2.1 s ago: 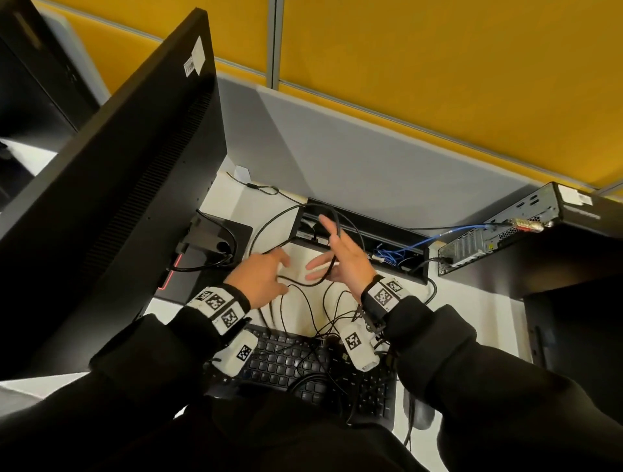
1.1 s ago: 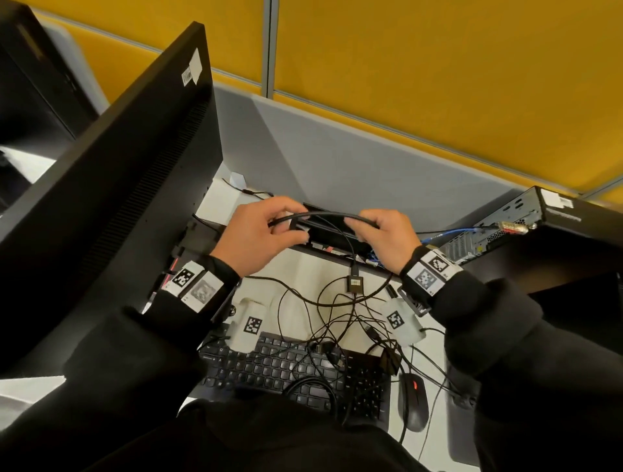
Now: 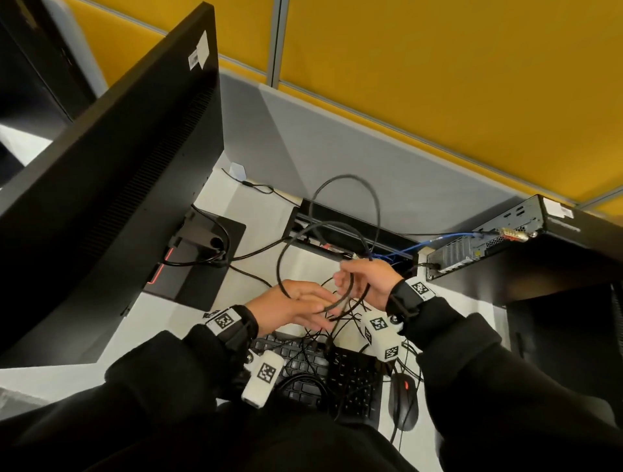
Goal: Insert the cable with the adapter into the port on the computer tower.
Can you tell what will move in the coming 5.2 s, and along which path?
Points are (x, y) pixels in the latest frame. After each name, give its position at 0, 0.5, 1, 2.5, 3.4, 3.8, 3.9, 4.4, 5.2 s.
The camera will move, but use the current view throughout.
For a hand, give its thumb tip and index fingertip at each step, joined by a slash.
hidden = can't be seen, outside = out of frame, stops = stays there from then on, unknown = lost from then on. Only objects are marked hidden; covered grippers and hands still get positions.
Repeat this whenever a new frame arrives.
black display cable with adapter: (331, 229) (337, 259) (327, 250) (333, 271) (340, 266) (338, 255) (334, 254) (329, 266) (334, 283)
left hand: (323, 306)/(334, 300) (303, 280)/(278, 259) (302, 173)/(306, 204) (322, 262)/(329, 241) (324, 273)/(335, 246) (347, 225)/(337, 241) (333, 216)/(331, 229) (314, 234)/(323, 230) (342, 267)/(331, 267)
right hand: (340, 263)/(337, 270) (349, 242)/(363, 255) (336, 256)/(349, 262) (351, 249)/(350, 277) (354, 267)/(355, 269) (354, 267)/(364, 269) (354, 260)/(360, 263) (336, 261)/(338, 267) (334, 276)/(345, 282)

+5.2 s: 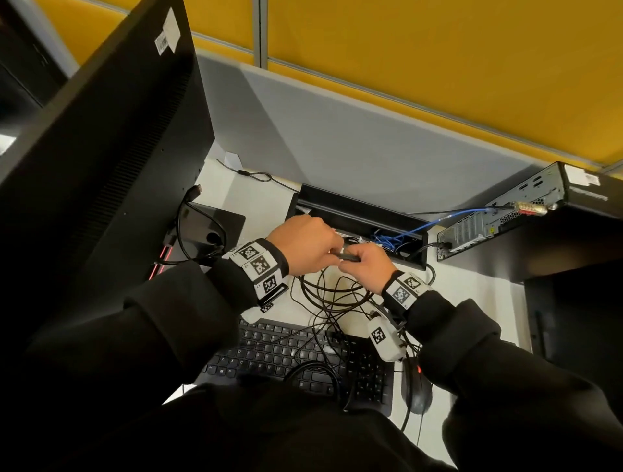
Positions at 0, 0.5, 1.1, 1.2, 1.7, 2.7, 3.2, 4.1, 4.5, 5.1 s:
black display cable with adapter: (336, 272) (333, 257) (316, 231) (315, 220) (327, 203) (328, 227) (333, 238) (332, 249) (327, 240) (333, 244)
left hand: (343, 256)/(331, 256) (319, 253)/(337, 224) (290, 208)/(301, 203) (290, 200)/(302, 193) (321, 227)/(323, 231) (316, 226)/(309, 220) (320, 226)/(318, 227) (315, 249)/(311, 248) (318, 233)/(313, 234) (327, 233)/(315, 229)
right hand: (336, 265)/(348, 270) (339, 254)/(344, 262) (325, 244)/(325, 246) (327, 237)/(328, 241) (344, 204)/(349, 213) (343, 238)/(343, 233) (350, 241)/(352, 244) (346, 239)/(344, 240) (334, 230)/(334, 239) (344, 235)/(352, 238)

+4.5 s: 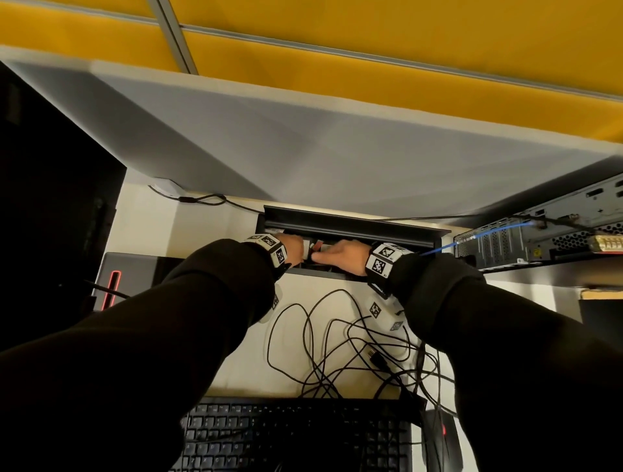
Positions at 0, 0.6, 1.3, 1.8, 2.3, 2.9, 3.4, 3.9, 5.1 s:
black display cable with adapter: (311, 265) (321, 266) (316, 264) (315, 263) (323, 270) (285, 256) (256, 264) (264, 258) (356, 249)
left hand: (299, 256)/(295, 254) (311, 254)/(296, 248) (298, 257)/(292, 256) (303, 260)/(299, 262) (299, 259)/(293, 257) (273, 236)/(290, 239) (241, 318)/(223, 299) (246, 261)/(237, 260) (359, 239)/(353, 240)
right hand: (317, 256)/(320, 262) (333, 254)/(343, 254) (322, 254)/(317, 254) (328, 253)/(325, 255) (337, 259)/(335, 257) (319, 253)/(328, 259) (314, 266)/(322, 262) (305, 279)/(313, 261) (339, 272)/(342, 271)

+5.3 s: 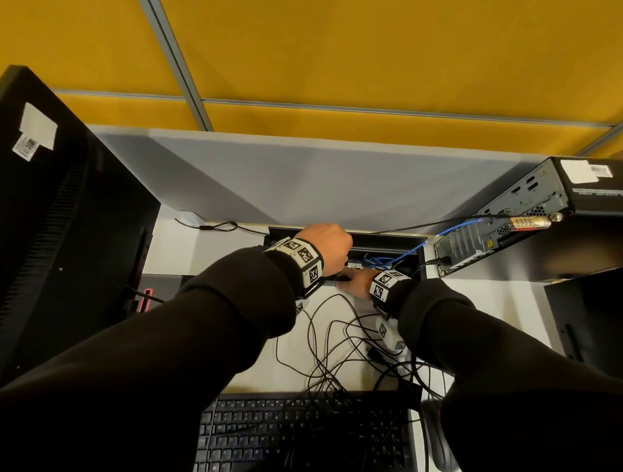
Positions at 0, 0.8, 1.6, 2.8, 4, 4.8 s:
black display cable with adapter: (343, 272) (358, 229) (420, 260) (495, 194) (417, 239) (403, 255)
left hand: (342, 252)/(338, 255) (382, 255)/(379, 254) (437, 211)/(437, 192) (477, 192)/(484, 187) (383, 218)/(387, 222) (354, 291)/(371, 274)
right hand: (337, 281)/(338, 274) (359, 267)/(362, 266) (377, 272)/(381, 272) (561, 189)/(571, 158) (524, 231)/(516, 223) (392, 285)/(395, 264)

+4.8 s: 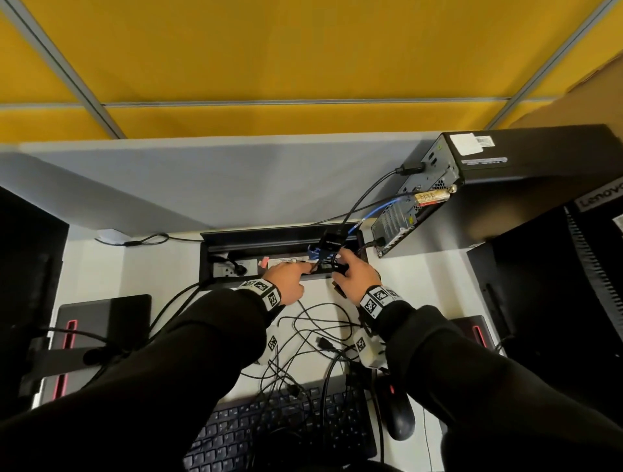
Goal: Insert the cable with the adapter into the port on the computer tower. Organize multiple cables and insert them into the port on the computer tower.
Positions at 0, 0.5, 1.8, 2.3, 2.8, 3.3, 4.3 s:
coiled black HDMI cable: (282, 440) (282, 440) (282, 440) (277, 468) outside outside outside
left hand: (299, 285)/(315, 265) (305, 291)/(311, 265) (287, 303)/(281, 296) (272, 380)/(272, 376) (246, 359)/(247, 353) (346, 407)/(349, 420) (242, 376)/(222, 353)
right hand: (334, 273)/(336, 252) (335, 266)/(331, 272) (341, 285)/(341, 289) (332, 359)/(343, 356) (371, 338)/(368, 342) (375, 349)/(369, 349) (328, 396)/(351, 418)

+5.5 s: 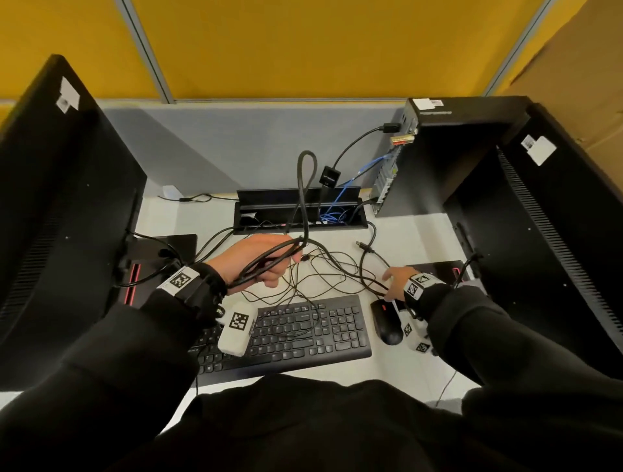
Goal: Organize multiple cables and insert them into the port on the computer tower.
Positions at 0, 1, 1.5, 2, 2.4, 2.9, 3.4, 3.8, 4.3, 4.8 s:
coiled black HDMI cable: (282, 248) (275, 215) (257, 245) (309, 197) (306, 196) (306, 194) (309, 196) (312, 193) (325, 207) (321, 206)
short black video adapter: (391, 282) (357, 306) (379, 254) (344, 281) (345, 284) (340, 281) stops
left hand: (293, 243)/(297, 260) (286, 210)/(291, 219) (263, 247)/(270, 254) (315, 194)/(319, 206) (313, 196)/(320, 209) (307, 188)/(323, 201) (302, 167)/(313, 183) (292, 186)/(299, 193) (319, 210)/(312, 170) (307, 201)/(299, 183)
right hand: (385, 302)/(383, 282) (380, 326)/(374, 325) (372, 253)/(355, 240) (347, 290)/(329, 287) (327, 277)/(339, 278) (338, 222)/(346, 222) (316, 196)/(318, 201) (328, 199)/(329, 206) (325, 207)/(326, 206) (332, 212)/(336, 219)

